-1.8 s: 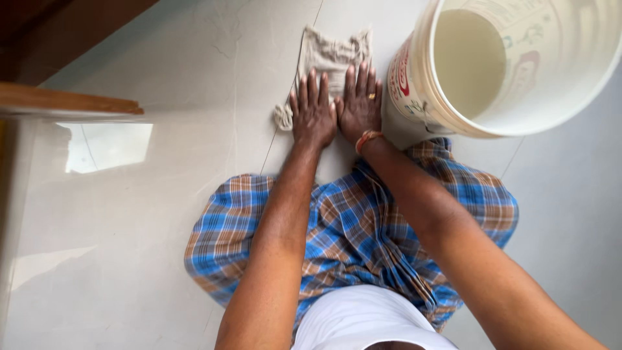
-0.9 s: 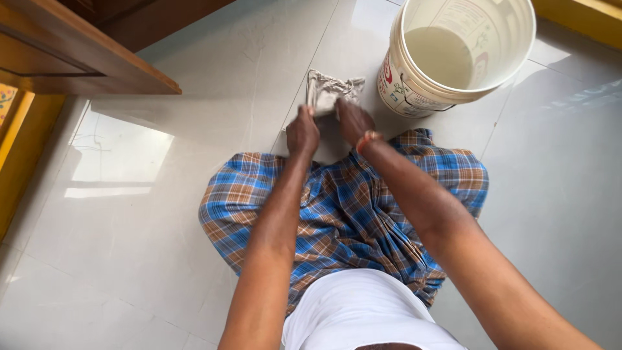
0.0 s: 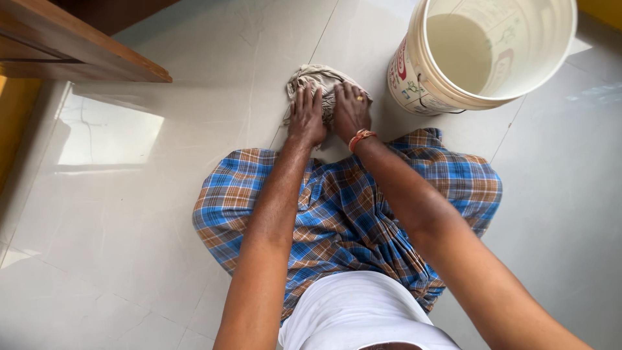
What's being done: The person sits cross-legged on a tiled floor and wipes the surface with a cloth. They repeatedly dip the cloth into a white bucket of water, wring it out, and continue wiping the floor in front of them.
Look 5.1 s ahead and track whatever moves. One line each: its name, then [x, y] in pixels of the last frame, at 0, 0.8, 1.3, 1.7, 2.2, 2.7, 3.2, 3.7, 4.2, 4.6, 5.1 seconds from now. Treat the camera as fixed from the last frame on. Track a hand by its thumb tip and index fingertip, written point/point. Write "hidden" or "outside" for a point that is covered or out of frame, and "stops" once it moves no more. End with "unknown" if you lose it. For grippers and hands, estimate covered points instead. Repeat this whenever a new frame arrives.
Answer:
beige cleaning cloth: [327, 92] [320, 23] [325, 60] [331, 109] [334, 97] [325, 59] [251, 23] [275, 53] [364, 93] [365, 86] [371, 30]
left hand: [321, 124]/[317, 88] [323, 63]/[310, 11] [339, 118]/[315, 63] [334, 161]/[320, 114] [334, 136]/[326, 88] [331, 98]/[316, 50] [260, 45]/[240, 17] [294, 84]/[272, 52] [363, 125]/[358, 89] [363, 111]/[355, 72] [362, 54]/[360, 14]
right hand: [337, 105]/[340, 84] [316, 28]/[324, 15] [328, 86]/[335, 58] [337, 138]/[340, 109] [332, 117]/[342, 89] [323, 78]/[331, 50] [257, 43]/[257, 13] [291, 71]/[288, 47] [371, 105]/[379, 85] [361, 102]/[376, 74] [365, 39]/[381, 12]

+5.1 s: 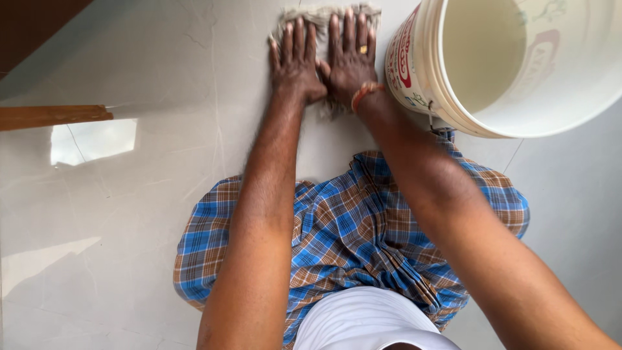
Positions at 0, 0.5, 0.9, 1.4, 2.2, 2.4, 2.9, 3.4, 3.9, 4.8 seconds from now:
beige cleaning cloth: [325, 44] [321, 41] [318, 116] [320, 132] [317, 130] [317, 125] [319, 131] [313, 93] [302, 5] [299, 3]
left hand: [317, 76]/[308, 23] [315, 78]/[302, 20] [324, 157]/[303, 106] [326, 177]/[306, 128] [324, 177]/[301, 124] [313, 167]/[305, 122] [323, 165]/[309, 129] [320, 140]/[295, 83] [310, 52]/outside [311, 70]/outside
right hand: [318, 58]/[336, 18] [315, 52]/[335, 11] [315, 137]/[327, 98] [317, 159]/[328, 118] [322, 161]/[325, 121] [329, 147]/[327, 118] [328, 160]/[328, 125] [327, 117]/[321, 80] [309, 32]/outside [303, 39]/outside

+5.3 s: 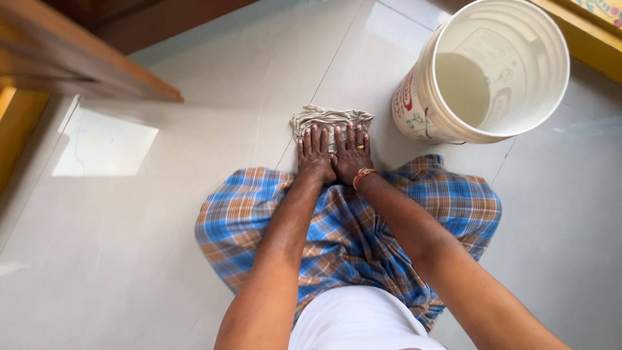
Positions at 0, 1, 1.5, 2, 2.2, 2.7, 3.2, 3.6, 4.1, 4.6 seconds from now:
beige cleaning cloth: [331, 130] [209, 104] [253, 94] [339, 133] [336, 139] [257, 127] [193, 161] [258, 143] [313, 182] [326, 186]
left hand: [334, 165]/[323, 128] [224, 129]/[190, 100] [266, 135]/[251, 85] [341, 161]/[338, 130] [335, 171]/[329, 136] [261, 162]/[243, 119] [218, 182]/[167, 172] [259, 146]/[235, 113] [321, 205]/[307, 168] [329, 212]/[319, 172]
right hand: [331, 155]/[338, 129] [212, 123]/[203, 94] [261, 117]/[263, 84] [342, 156]/[355, 131] [336, 160]/[346, 135] [262, 159]/[255, 117] [200, 180]/[179, 160] [254, 134]/[248, 116] [318, 202]/[326, 173] [328, 205]/[336, 175]

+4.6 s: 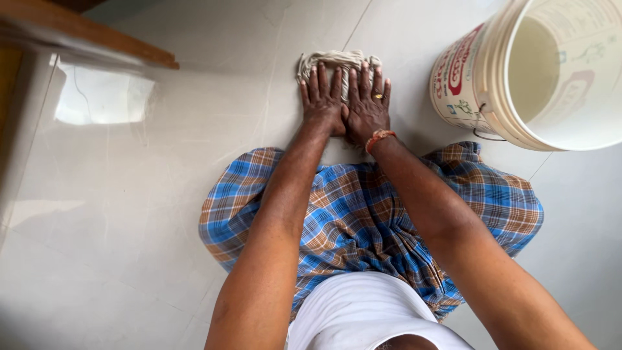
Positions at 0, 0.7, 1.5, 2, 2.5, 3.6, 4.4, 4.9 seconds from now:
beige cleaning cloth: [342, 83] [343, 62] [342, 112] [350, 113] [372, 56] [344, 96] [347, 24] [349, 88]
left hand: [345, 113]/[336, 66] [346, 110]/[334, 52] [358, 138]/[323, 104] [344, 107]/[336, 96] [282, 59]/[286, 39] [337, 107]/[304, 80] [340, 28]/outside [339, 115]/[305, 89]
right hand: [344, 104]/[354, 69] [343, 88]/[353, 52] [372, 113]/[377, 106] [377, 82]/[369, 74] [478, 2]/outside [347, 110]/[369, 79] [349, 25]/outside [356, 115]/[379, 83]

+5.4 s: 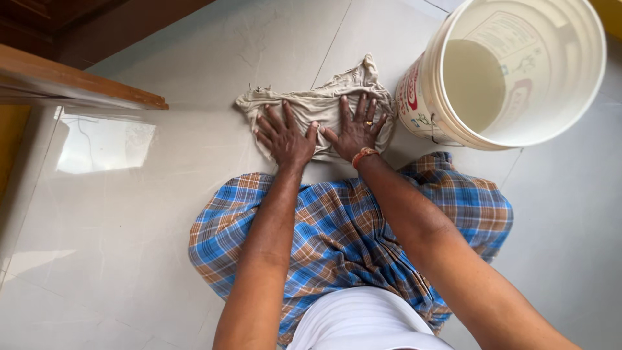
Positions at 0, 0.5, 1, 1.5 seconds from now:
beige cleaning cloth: [321, 115] [344, 89] [462, 27] [482, 78]
left hand: [315, 123]/[283, 102] [330, 86]/[329, 65] [537, 1]/outside [477, 85]/[472, 67]
right hand: [321, 129]/[345, 98] [328, 101]/[329, 78] outside [484, 83]/[482, 80]

